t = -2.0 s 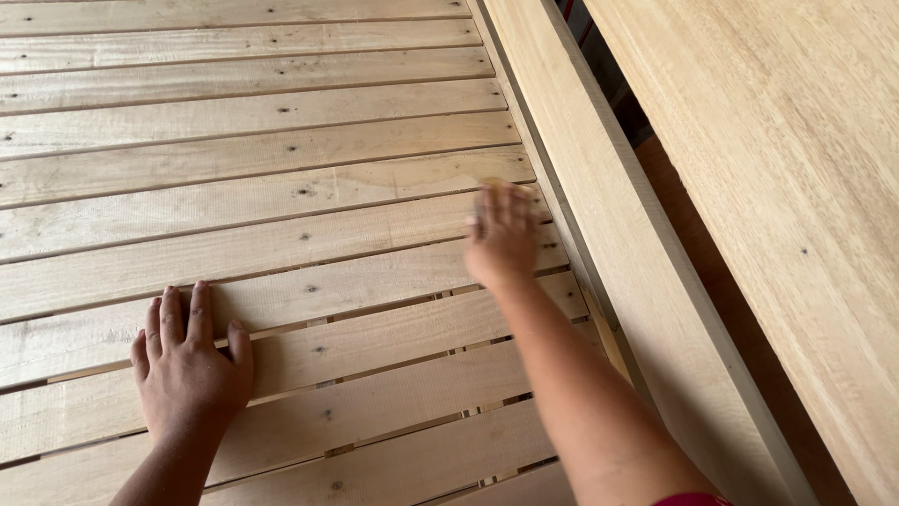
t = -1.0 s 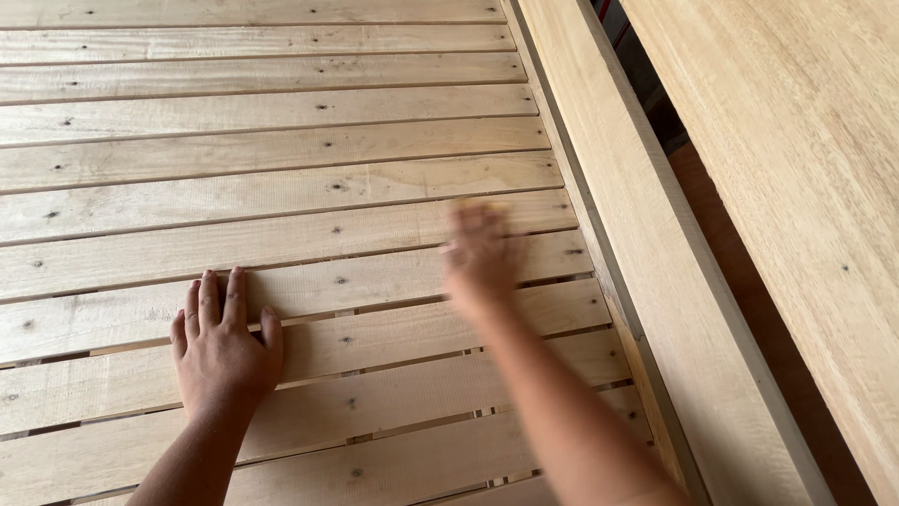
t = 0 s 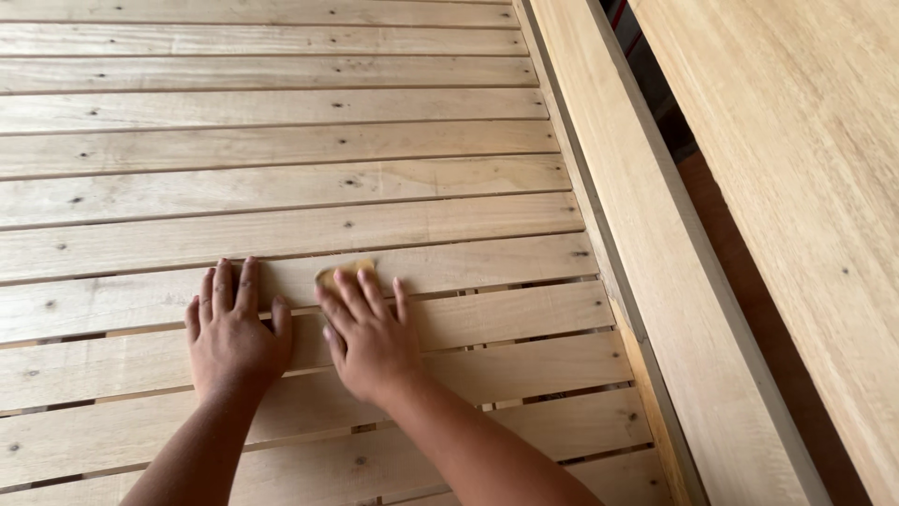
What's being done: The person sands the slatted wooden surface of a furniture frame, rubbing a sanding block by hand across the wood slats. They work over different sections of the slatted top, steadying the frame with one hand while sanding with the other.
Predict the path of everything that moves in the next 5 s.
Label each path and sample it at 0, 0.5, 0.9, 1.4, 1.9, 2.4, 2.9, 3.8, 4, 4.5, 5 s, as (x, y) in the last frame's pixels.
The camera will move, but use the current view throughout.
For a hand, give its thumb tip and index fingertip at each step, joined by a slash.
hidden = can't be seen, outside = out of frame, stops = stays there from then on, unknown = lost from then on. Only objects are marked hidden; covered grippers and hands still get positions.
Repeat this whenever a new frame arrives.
folded yellow-backed sandpaper: (347, 277) (519, 248) (384, 269) (426, 283) (578, 292) (503, 311) (398, 334) (568, 332) (579, 344) (572, 338) (563, 321)
left hand: (278, 299)/(244, 254) (279, 300)/(246, 256) (278, 301)/(246, 258) (278, 299)/(246, 255) (278, 295)/(248, 252) (291, 314)/(268, 271) (308, 359)/(278, 312) (297, 354)/(275, 309) stops
right hand: (333, 320)/(326, 278) (489, 276)/(505, 228) (382, 314)/(372, 278) (398, 324)/(401, 275) (560, 312)/(571, 276) (483, 344)/(483, 306) (379, 376)/(374, 335) (546, 354)/(554, 311) (563, 370)/(586, 335) (556, 357)/(577, 325) (548, 339)/(568, 308)

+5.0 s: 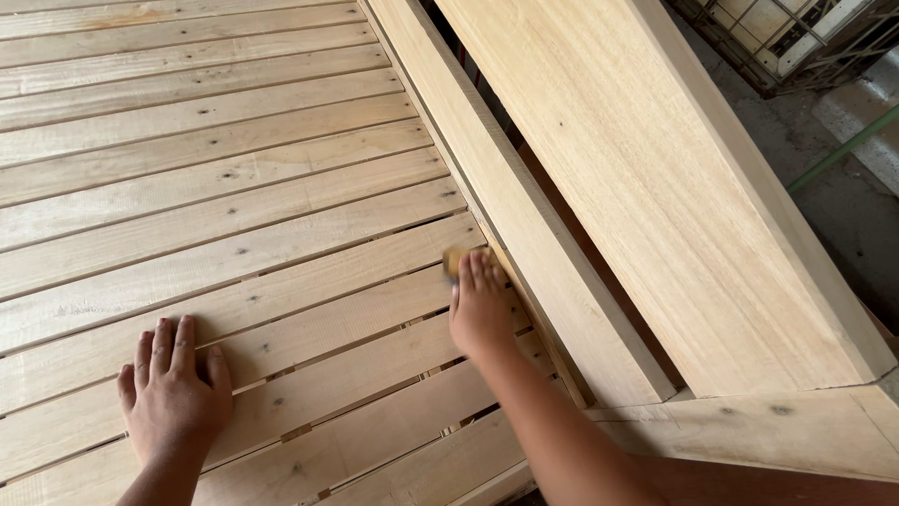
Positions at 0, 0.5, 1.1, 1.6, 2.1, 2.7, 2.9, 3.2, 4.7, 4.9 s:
folded yellow-backed sandpaper: (464, 264) (476, 274) (474, 287) (322, 335) (311, 320) (359, 337) (359, 340) (468, 309) (467, 315) (402, 356)
left hand: (212, 352)/(181, 315) (211, 353)/(180, 319) (211, 350)/(181, 316) (219, 347)/(187, 310) (230, 348)/(197, 314) (235, 342)/(202, 308) (234, 342)/(204, 307) (235, 339)/(204, 305) (270, 461)/(238, 421) (274, 460)/(241, 422)
right hand: (453, 282)/(466, 252) (466, 295)/(483, 266) (465, 309)/(480, 277) (322, 372)/(309, 334) (297, 370)/(290, 323) (347, 375)/(339, 336) (357, 378)/(340, 346) (446, 337)/(459, 299) (451, 350)/(452, 312) (404, 387)/(384, 346)

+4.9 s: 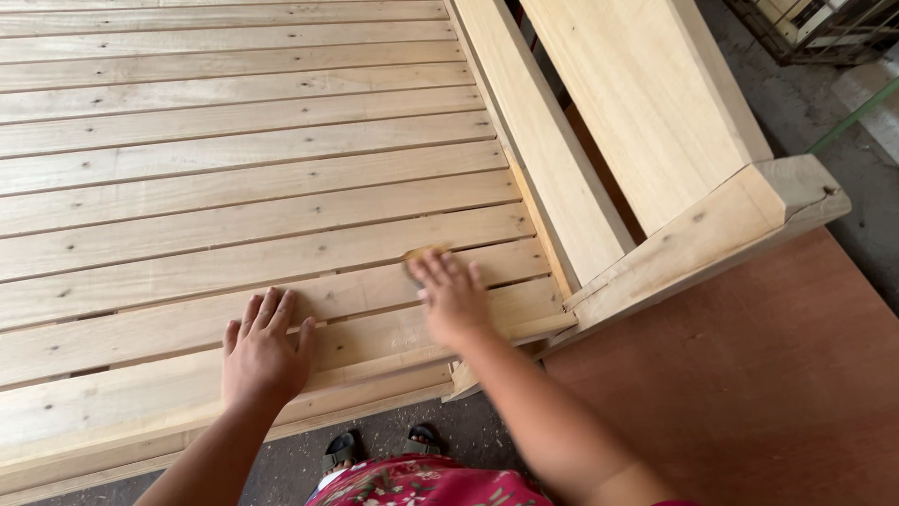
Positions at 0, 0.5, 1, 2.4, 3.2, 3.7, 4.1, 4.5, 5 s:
folded yellow-backed sandpaper: (424, 263) (438, 267) (440, 267) (360, 295) (352, 299) (333, 350) (518, 304) (513, 302) (304, 360)
left hand: (309, 322)/(286, 290) (313, 321)/(287, 287) (314, 322)/(288, 286) (313, 326)/(291, 290) (355, 352)/(361, 300) (306, 396)/(338, 376) (503, 350)/(521, 338) (500, 349)/(524, 346) (266, 409)/(307, 386)
right hand: (422, 288)/(410, 253) (448, 280)/(453, 256) (458, 278)/(442, 256) (362, 332)/(343, 309) (350, 338)/(355, 330) (528, 280)/(530, 268) (533, 288)/(548, 262) stops

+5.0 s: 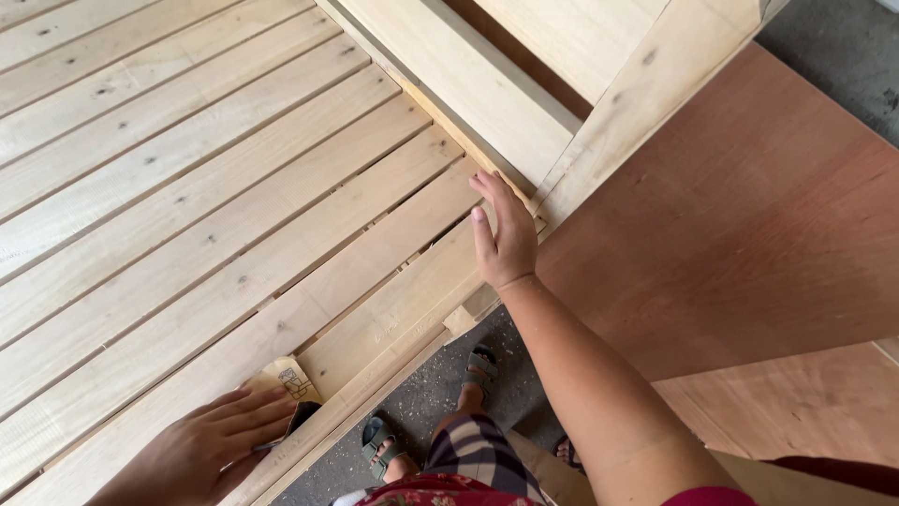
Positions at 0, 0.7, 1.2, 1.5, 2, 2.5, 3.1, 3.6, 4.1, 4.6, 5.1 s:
folded yellow-backed sandpaper: (284, 389) (477, 213) (290, 389) (409, 288) (453, 240) (334, 351) (451, 231) (309, 375) (464, 232) (375, 326) (459, 278)
left hand: (272, 455)/(301, 411) (488, 261)/(505, 246) (285, 441)/(311, 396) (409, 326)/(428, 300) (460, 285)/(473, 269) (332, 394)/(356, 359) (461, 273)/(475, 254) (302, 421)/(325, 394) (480, 276)/(491, 263) (374, 348)/(378, 338) (467, 297)/(476, 273)
right hand: (478, 205)/(483, 174) (474, 216)/(482, 174) (468, 207)/(479, 171) (470, 211)/(478, 172) (473, 211)/(480, 173) (472, 205)/(480, 170) (472, 209)/(481, 171) (466, 207)/(476, 174) (476, 207)/(480, 173) (481, 216)/(480, 181) (554, 230)/(541, 192)

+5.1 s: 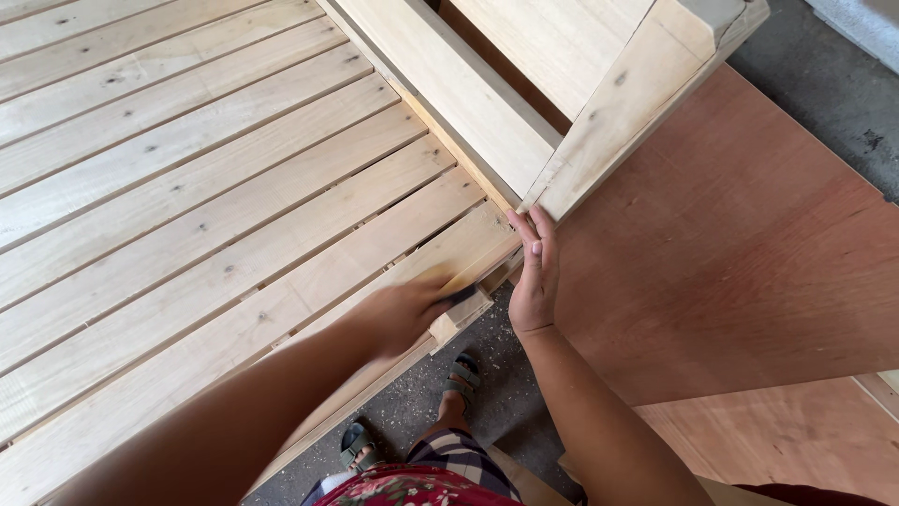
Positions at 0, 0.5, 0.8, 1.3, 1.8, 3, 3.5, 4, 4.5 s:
folded yellow-backed sandpaper: (445, 285) (404, 313) (226, 448) (120, 476) (314, 339) (112, 485) (274, 364) outside (251, 330)
left hand: (451, 304)/(463, 281) (403, 335)/(417, 313) (209, 484)/(231, 449) outside/(151, 454) (319, 379)/(334, 360) outside/(145, 458) (296, 396)/(308, 368) outside/(75, 486) (269, 358)/(278, 321)
right hand: (538, 243)/(530, 207) (440, 239)/(429, 208) (334, 276)/(333, 242) (332, 271)/(330, 227) (344, 251)/(339, 220) (327, 272)/(331, 219) (323, 273)/(327, 218) (325, 273)/(329, 219) (334, 268)/(329, 220)

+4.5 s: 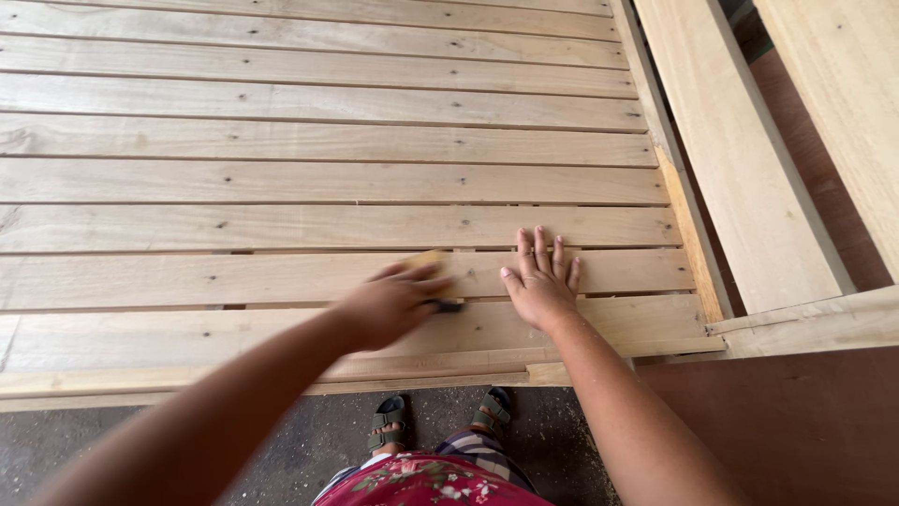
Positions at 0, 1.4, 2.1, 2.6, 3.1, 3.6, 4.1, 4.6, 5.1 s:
folded yellow-backed sandpaper: (428, 278) (151, 274) (312, 251) (350, 248) (241, 242) (445, 236) (157, 258) (448, 247) (204, 273)
left hand: (431, 309)/(447, 284) (159, 293)/(170, 268) (321, 284)/(333, 256) (357, 279)/(380, 249) (267, 272)/(279, 246) (450, 279)/(469, 246) (186, 274)/(196, 250) (467, 287)/(476, 264) (243, 295)/(255, 278)
right hand: (504, 269)/(521, 229) (507, 252)/(516, 215) unknown

